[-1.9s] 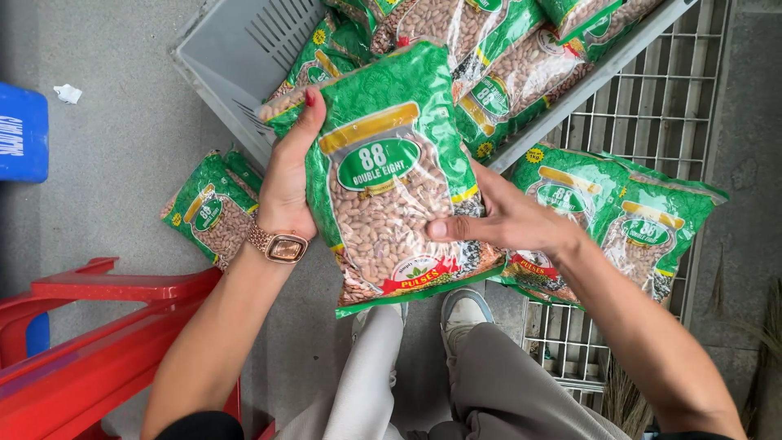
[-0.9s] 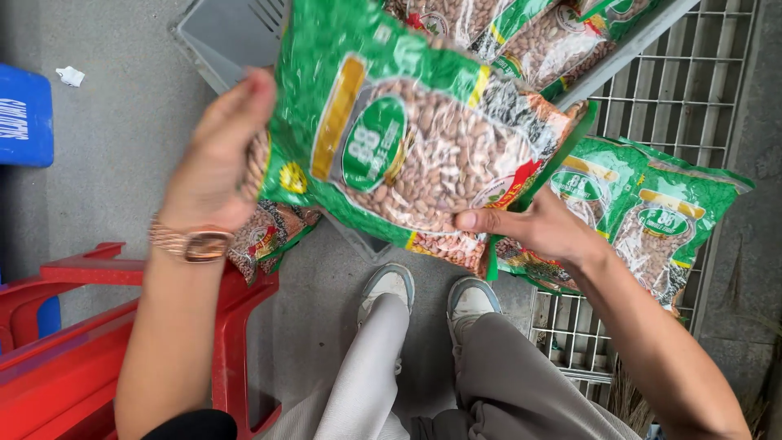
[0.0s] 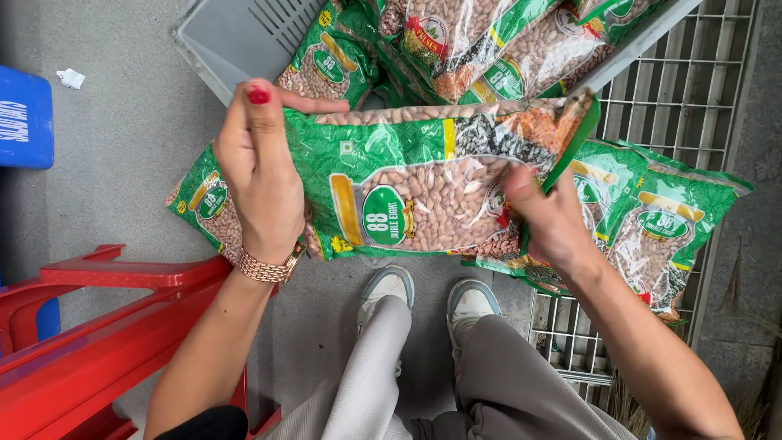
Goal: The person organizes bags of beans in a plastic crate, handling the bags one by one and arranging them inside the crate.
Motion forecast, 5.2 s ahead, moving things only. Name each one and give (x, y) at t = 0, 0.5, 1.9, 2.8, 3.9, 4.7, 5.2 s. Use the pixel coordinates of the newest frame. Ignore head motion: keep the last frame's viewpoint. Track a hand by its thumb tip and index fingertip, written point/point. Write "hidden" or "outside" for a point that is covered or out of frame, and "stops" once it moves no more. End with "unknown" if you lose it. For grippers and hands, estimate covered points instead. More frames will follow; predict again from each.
green bag of beans: (428, 181) (425, 190) (356, 138) (311, 160) (222, 210) (221, 207) (213, 222)
left hand: (260, 86)/(309, 117) (227, 90)/(295, 109) (313, 122)/(288, 86) (246, 142)/(236, 115) (180, 208)/(136, 209) (225, 184)/(195, 167) (231, 177)/(218, 146)
right hand: (509, 176)/(511, 139) (582, 134)/(545, 137) (495, 175)/(501, 162) (472, 117)/(482, 118) (480, 108)/(486, 115) (469, 106)/(479, 112) (476, 107)/(487, 112)

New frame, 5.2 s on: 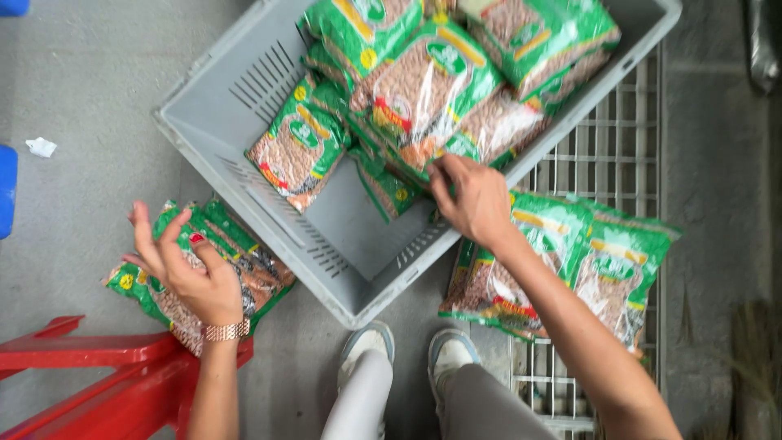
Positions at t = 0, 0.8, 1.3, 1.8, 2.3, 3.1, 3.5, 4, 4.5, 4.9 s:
green bag of beans: (297, 144) (307, 141) (300, 132) (303, 134) (315, 160) (370, 219) (427, 195) (414, 215) (386, 236) (364, 237)
left hand: (199, 239)/(187, 211) (338, 163)/(308, 99) (344, 168)/(298, 93) (327, 156)/(302, 98) (333, 169)/(313, 120) (374, 222)/(348, 163) (403, 251)/(378, 181) (409, 264)/(388, 203) (370, 269)/(353, 202) (361, 240)/(342, 188)
right hand: (431, 170)/(440, 173) (443, 165)/(452, 168) (443, 164)/(451, 165) (443, 170)/(452, 170) (447, 174)/(458, 173) (448, 173)/(445, 170) (462, 201)/(426, 169) (485, 166)/(431, 164) (453, 187)/(456, 175) (439, 233)/(440, 168)

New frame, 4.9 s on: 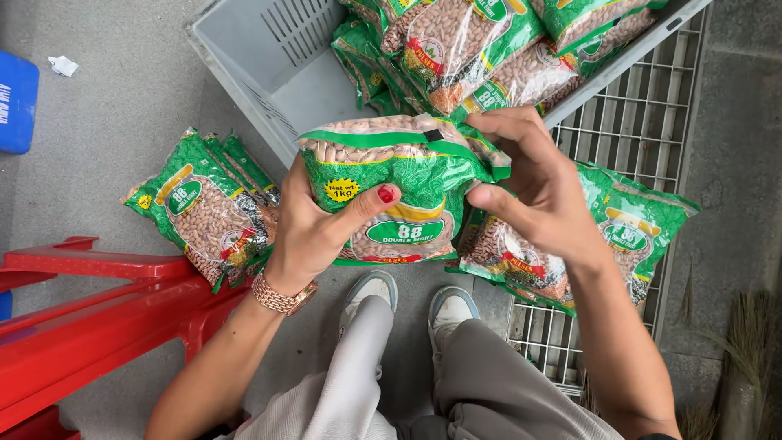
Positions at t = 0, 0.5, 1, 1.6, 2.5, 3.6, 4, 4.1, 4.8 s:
green bag of beans: (393, 189) (401, 199) (386, 198) (384, 199) (422, 157) (599, 247) (658, 251) (661, 245) (608, 236)
left hand: (390, 193)/(372, 138) (402, 205)/(380, 167) (362, 186)/(354, 148) (362, 157)/(347, 112) (345, 171)/(331, 126) (401, 199)/(394, 133) (402, 215)/(412, 170) (403, 215)/(412, 173) (407, 222)/(417, 187)
right hand: (474, 192)/(480, 123) (497, 146)/(498, 157) (501, 156)/(489, 121) (428, 250)/(439, 205) (490, 176)/(489, 147) (629, 300)/(604, 271) (651, 309)/(646, 284) (647, 306)/(641, 281) (599, 302)/(588, 315)

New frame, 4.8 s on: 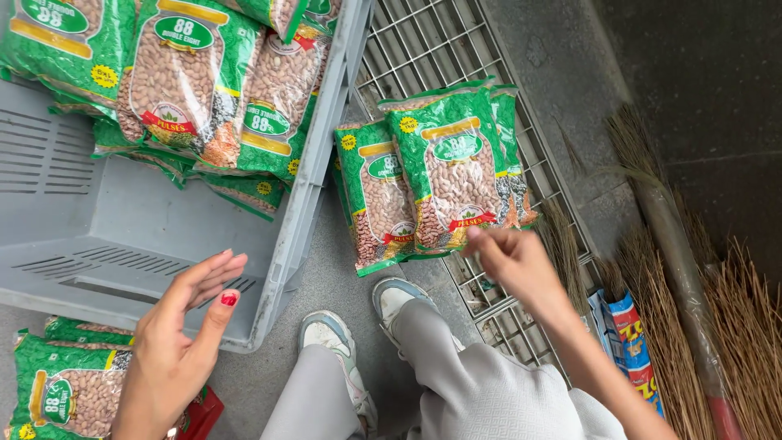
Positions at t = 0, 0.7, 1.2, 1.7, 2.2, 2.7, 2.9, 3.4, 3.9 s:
green bag of beans: (450, 169) (463, 177) (477, 177) stops
green bag of beans: (67, 39) (67, 39) (67, 39) (71, 5) outside (24, 1) outside outside (166, 319)
left hand: (232, 295)/(225, 254) (245, 262)/(238, 229) (125, 91)/(129, 99) (99, 54)/(112, 72) (77, 32)/(94, 44) (107, 46)/(45, 33) (82, 87)/(10, 65) (141, 255)/(89, 206) (192, 318)/(151, 235)
right hand: (473, 231)/(477, 245) (427, 168)/(433, 121) (443, 161)/(448, 132) (444, 162)/(448, 136) (449, 162)/(452, 136) (451, 161)/(455, 134) (453, 159)/(457, 134) (455, 165)/(460, 138) (385, 209)/(349, 172)

